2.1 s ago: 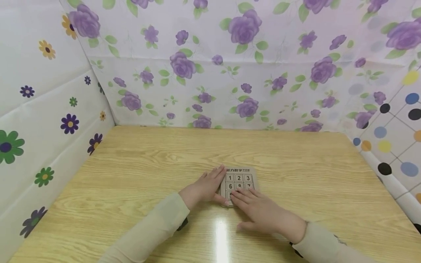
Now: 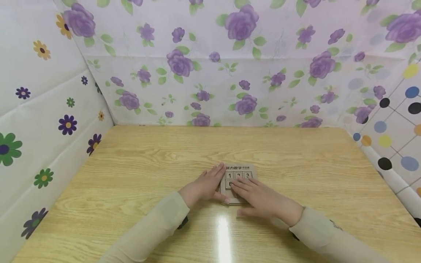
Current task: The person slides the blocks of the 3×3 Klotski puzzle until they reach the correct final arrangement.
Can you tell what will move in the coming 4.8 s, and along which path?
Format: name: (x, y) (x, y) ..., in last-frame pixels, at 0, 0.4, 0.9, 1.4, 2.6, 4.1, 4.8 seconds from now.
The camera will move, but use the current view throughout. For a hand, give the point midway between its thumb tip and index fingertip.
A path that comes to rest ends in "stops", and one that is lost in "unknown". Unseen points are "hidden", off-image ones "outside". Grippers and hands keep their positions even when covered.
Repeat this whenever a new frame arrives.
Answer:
number 6 puzzle tile: (230, 184) (230, 186) (230, 193) stops
number 8 puzzle tile: (239, 184) (239, 184) (239, 184) (240, 184) (230, 185) stops
number 7 puzzle tile: (249, 184) (249, 184) (249, 184) hidden hidden (240, 184) (239, 184)
right hand: (232, 197) (230, 198) (231, 206) (238, 197) (230, 196) (237, 196) (247, 207)

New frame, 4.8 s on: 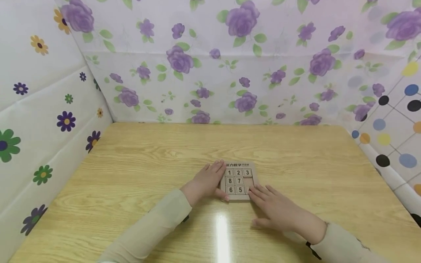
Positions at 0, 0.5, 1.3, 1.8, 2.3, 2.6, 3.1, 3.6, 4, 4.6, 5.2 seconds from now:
number 6 puzzle tile: (231, 190) (231, 190) (231, 190) (231, 190) (231, 190) (232, 190) (238, 190) stops
number 8 puzzle tile: (230, 181) (230, 181) (230, 181) (230, 181) (230, 181) (230, 181) (230, 181) (230, 181) (230, 181) (230, 187) (231, 190)
number 4 puzzle tile: (250, 190) (249, 181) (249, 181) (249, 181) (249, 181) (249, 181) (249, 181) (249, 181) (249, 181) (249, 181) hidden
right hand: (246, 204) (245, 196) (236, 202) unknown

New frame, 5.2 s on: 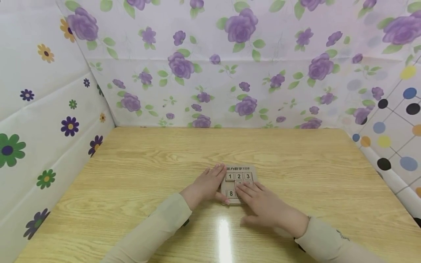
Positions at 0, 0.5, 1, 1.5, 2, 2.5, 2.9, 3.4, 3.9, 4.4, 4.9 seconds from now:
number 5 puzzle tile: hidden hidden hidden (251, 194) (251, 194) (250, 194) (250, 193) (250, 193) (249, 187) stops
number 7 puzzle tile: (239, 184) (239, 185) (231, 185) stops
number 4 puzzle tile: hidden hidden hidden hidden (248, 185) (240, 185) stops
right hand: (234, 202) (236, 199) (230, 198) (244, 194) (248, 196) (239, 197) (242, 198) (248, 206) (247, 200) (246, 197) unknown

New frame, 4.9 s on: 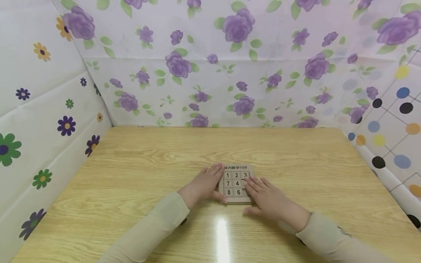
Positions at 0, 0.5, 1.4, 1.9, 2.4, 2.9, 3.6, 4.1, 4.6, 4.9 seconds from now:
number 8 puzzle tile: (229, 192) (229, 192) (229, 192) (229, 192) (229, 191) (237, 191) stops

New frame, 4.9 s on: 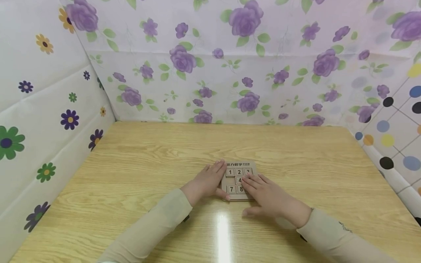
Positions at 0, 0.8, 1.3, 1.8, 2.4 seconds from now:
number 5 puzzle tile: hidden hidden hidden (249, 182) (241, 181)
number 4 puzzle tile: (240, 180) (231, 181) stops
right hand: (239, 195) (230, 194) (243, 188) (246, 191) (240, 191)

